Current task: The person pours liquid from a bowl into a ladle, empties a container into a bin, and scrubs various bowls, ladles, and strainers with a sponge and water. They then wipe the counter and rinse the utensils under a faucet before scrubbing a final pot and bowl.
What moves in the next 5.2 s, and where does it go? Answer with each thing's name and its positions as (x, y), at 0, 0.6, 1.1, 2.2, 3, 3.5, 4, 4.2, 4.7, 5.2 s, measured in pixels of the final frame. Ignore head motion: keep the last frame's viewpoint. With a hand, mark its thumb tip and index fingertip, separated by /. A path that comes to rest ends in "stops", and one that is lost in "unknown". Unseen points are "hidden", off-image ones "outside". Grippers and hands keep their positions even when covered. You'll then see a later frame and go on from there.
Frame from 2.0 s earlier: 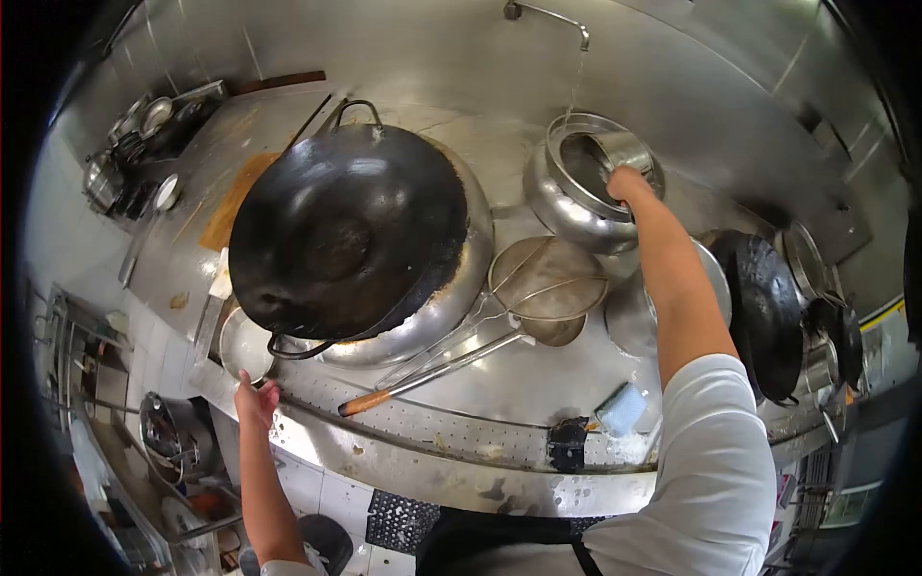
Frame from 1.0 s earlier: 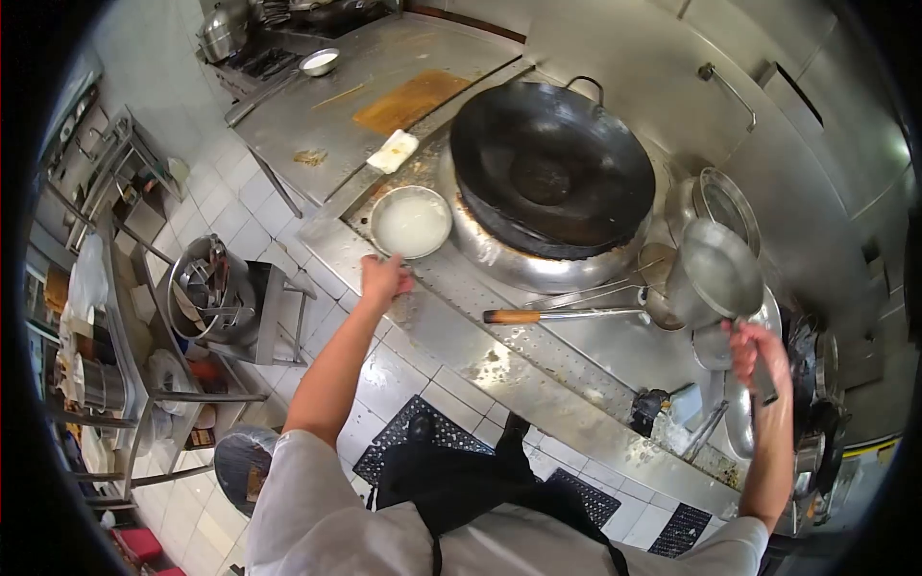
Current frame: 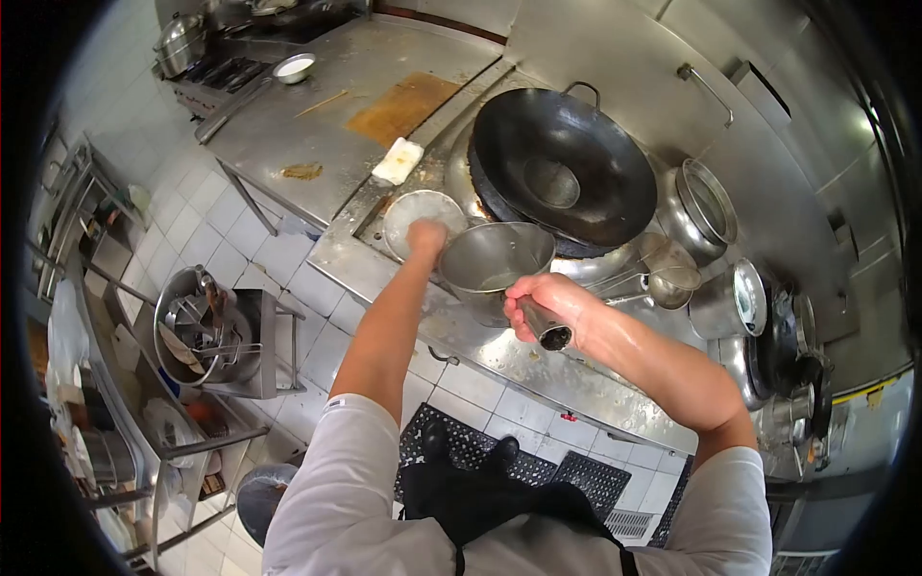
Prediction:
steel water scoop with handle: (497, 265) (598, 334) (682, 338) (690, 337) stops
stacked steel pots: hidden (800, 406) (800, 406) (800, 406) (801, 393) (797, 355) stops
perforated steel skimmer: hidden hidden (799, 428) (799, 428) (797, 402) (794, 388) stops
crumpled white plastic bag: hidden hidden hidden (810, 426) (793, 400) (793, 389) stops
handful of food scraps: hidden hidden hidden hidden hidden (805, 459) (797, 455) (793, 453) (780, 448) (767, 444)
left hand: (437, 222)/(436, 229) (374, 233)/(351, 211) (589, 378)/(577, 356) (745, 438)/(752, 432) (796, 417)/(796, 410) (776, 414)/(772, 407) (787, 421)/(781, 416) (775, 426)/(773, 419) (770, 443)/(769, 439) (753, 428)/(741, 426)
right hand: (510, 290)/(511, 300) (627, 400)/(614, 395) (691, 387)/(680, 392) (773, 480)/(767, 484) (795, 436)/(795, 427) (801, 454)/(802, 452) (802, 458)/(800, 460) (796, 458)/(795, 458) (777, 451)/(775, 449) (767, 448)/(774, 427)

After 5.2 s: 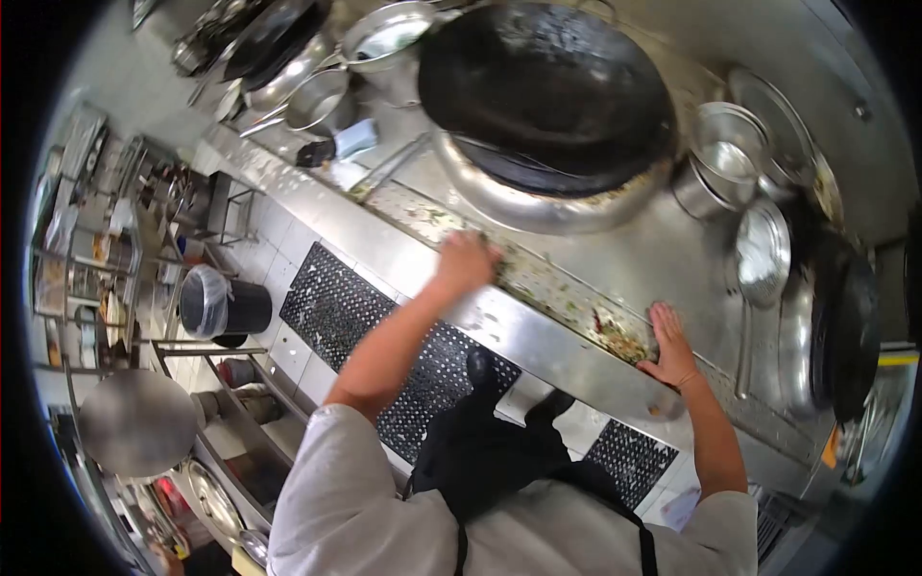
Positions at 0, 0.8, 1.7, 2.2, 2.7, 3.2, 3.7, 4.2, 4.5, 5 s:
handful of food scraps: (622, 340) (489, 262) (531, 294) (555, 311) (546, 278) (204, 225) hidden hidden hidden hidden
left hand: (498, 251)/(470, 239) (377, 148)/(369, 132) (396, 304)/(391, 283) (454, 328)/(449, 306) (371, 406)/(365, 400) (329, 451)/(333, 454) (352, 462)/(354, 464) (287, 414)/(286, 416) (275, 341)/(272, 335) (371, 300)/(377, 291)
right hand: (642, 360)/(655, 306) (505, 282)/(488, 245) (487, 282)/(477, 266) (559, 291)/(545, 301) (562, 250)/(556, 248) (225, 185)/(216, 190) (144, 303)/(133, 292) (235, 266)/(239, 260) (364, 269)/(373, 267) (692, 410)/(706, 409)

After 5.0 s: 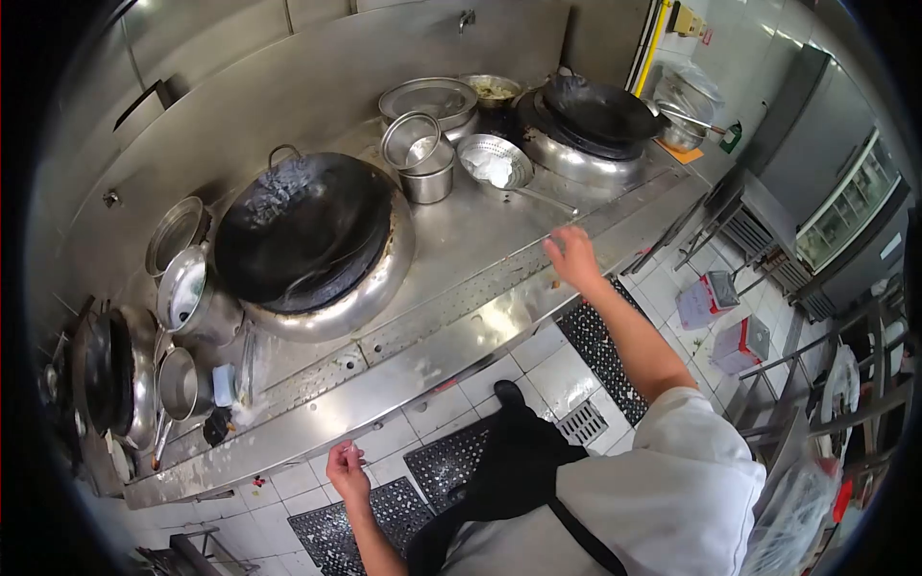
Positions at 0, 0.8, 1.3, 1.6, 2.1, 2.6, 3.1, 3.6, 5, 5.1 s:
stacked steel pots: (418, 153) (418, 153) (418, 153) (418, 153) (418, 153) (418, 153) (418, 153) (418, 153) (390, 326) (361, 348)
small deep steel bowl: hidden hidden hidden hidden hidden hidden hidden hidden (430, 174) (439, 196)
crumpled white plastic bag: (493, 168) (502, 143) (454, 209) (406, 369) outside hidden hidden hidden hidden hidden
left hand: (354, 449)/(350, 442) (484, 252)/(475, 240) (480, 208)/(466, 201) (407, 363)/(394, 356) outside outside (368, 546)/(365, 544) (291, 440)/(289, 440) (374, 311)/(368, 313) (339, 340)/(335, 341)
right hand: (548, 243)/(555, 235) (502, 131)/(504, 130) (451, 201)/(447, 203) (414, 297)/(400, 295) (335, 407)/(342, 406) (312, 495)/(312, 488) (439, 277)/(451, 271) (484, 150)/(500, 140) (431, 197)/(434, 191) (441, 219)/(447, 212)

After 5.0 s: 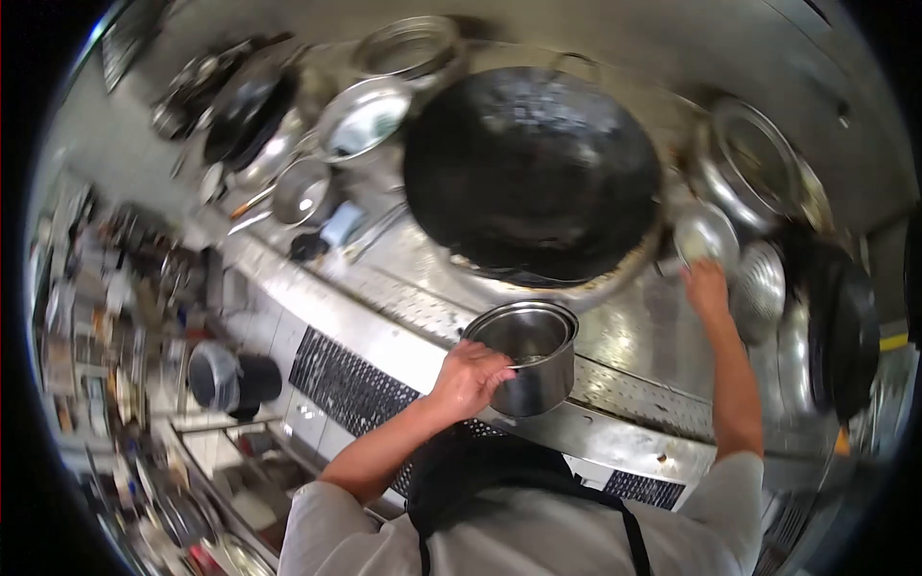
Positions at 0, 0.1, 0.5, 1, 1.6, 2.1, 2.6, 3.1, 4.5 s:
steel water scoop with handle: (304, 192) (304, 192) (304, 192) (307, 192) (253, 209) (215, 207) (209, 194) stops
wire mesh strainer: hidden hidden (317, 133) (317, 133) (317, 133) (317, 133) (317, 133) (317, 133) (289, 142)
stacked steel pots: (523, 354) (479, 345) (378, 265) (329, 253) stops
small deep steel bowl: (703, 239) (688, 272) (514, 358) (391, 269) (383, 257) stops
green scouring sponge: hidden hidden (384, 126) (384, 126) (382, 123) (380, 121) (357, 115) (332, 109) (237, 103)
left hand: (512, 375)/(505, 369) (455, 362)/(451, 358) (366, 304)/(364, 293) (256, 238)/(254, 228) (212, 248)/(213, 244) (185, 240)/(185, 236) (183, 219)/(181, 215) (278, 178)/(274, 163) (269, 179)/(266, 199)
right hand: (682, 272)/(690, 267) (667, 306)/(678, 304) (484, 407)/(503, 412) (349, 299)/(359, 298) (350, 140)/(373, 110) (387, 125)/(402, 111) (428, 142)/(443, 134) (340, 103)/(351, 101) (258, 95)/(246, 79)

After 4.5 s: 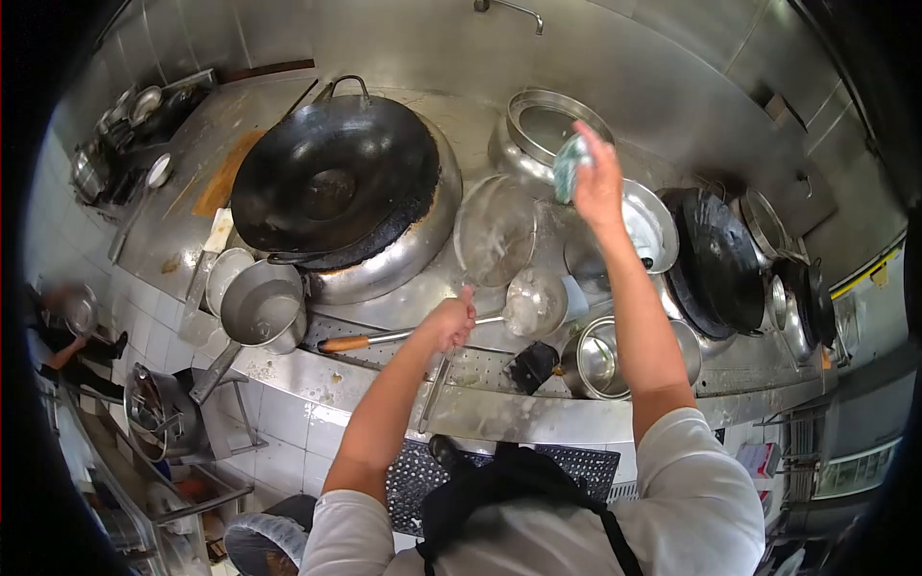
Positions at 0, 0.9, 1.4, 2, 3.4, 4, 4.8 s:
wire mesh strainer: (496, 230) (497, 247) (505, 253) (501, 251) (503, 260) (497, 239) (493, 244)
green scouring sponge: (571, 167) (460, 270) (470, 276) (526, 244) (487, 221) (485, 281) (518, 217)
left hand: (466, 286)/(477, 317) (470, 304)/(469, 316) (473, 307)/(470, 320) (476, 313)/(473, 328) (475, 317)/(471, 324) (482, 307)/(478, 316) (467, 292)/(447, 290)
right hand: (581, 166)/(573, 129) (473, 253)/(470, 248) (484, 253)/(482, 250) (530, 247)/(526, 241) (482, 236)/(476, 232) (503, 277)/(498, 272) (523, 211)/(527, 204)

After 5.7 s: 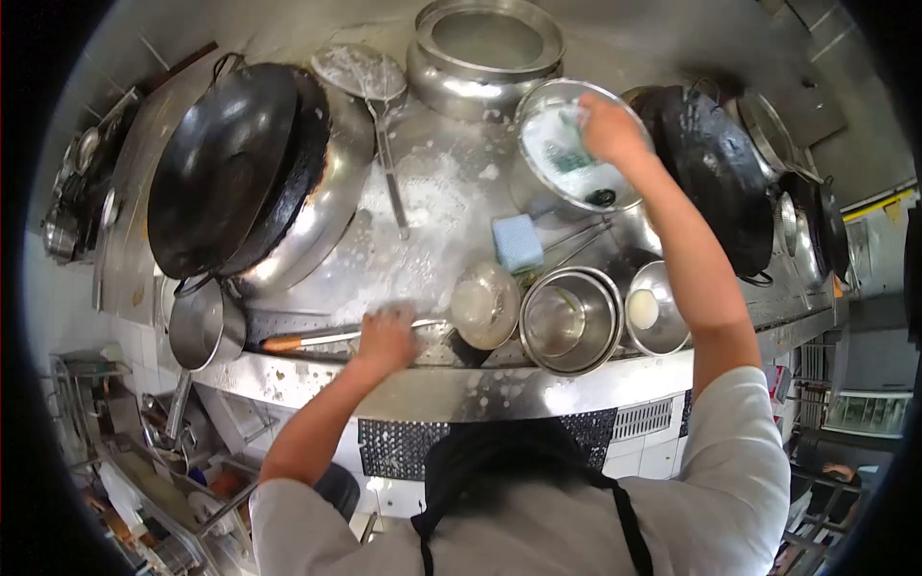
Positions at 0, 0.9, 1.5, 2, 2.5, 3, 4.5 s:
ladle with wooden handle: (486, 305) (451, 210) (423, 210) (430, 184) (436, 217) (378, 246) (479, 126)
green scouring sponge: (573, 127) (456, 194) (452, 183) (429, 250) (438, 232) (449, 197) (627, 115)
left hand: (420, 341)/(410, 308) (380, 326)/(369, 319) (379, 337)/(370, 336) (423, 343)/(422, 338) (398, 339)/(405, 356) (378, 406)/(372, 405) (558, 365)/(558, 360)
right hand: (581, 120)/(584, 113) (449, 213)/(447, 180) (448, 210)/(442, 179) (414, 258)/(433, 250) (418, 230)/(421, 244) (413, 219)/(440, 198) (618, 112)/(623, 105)

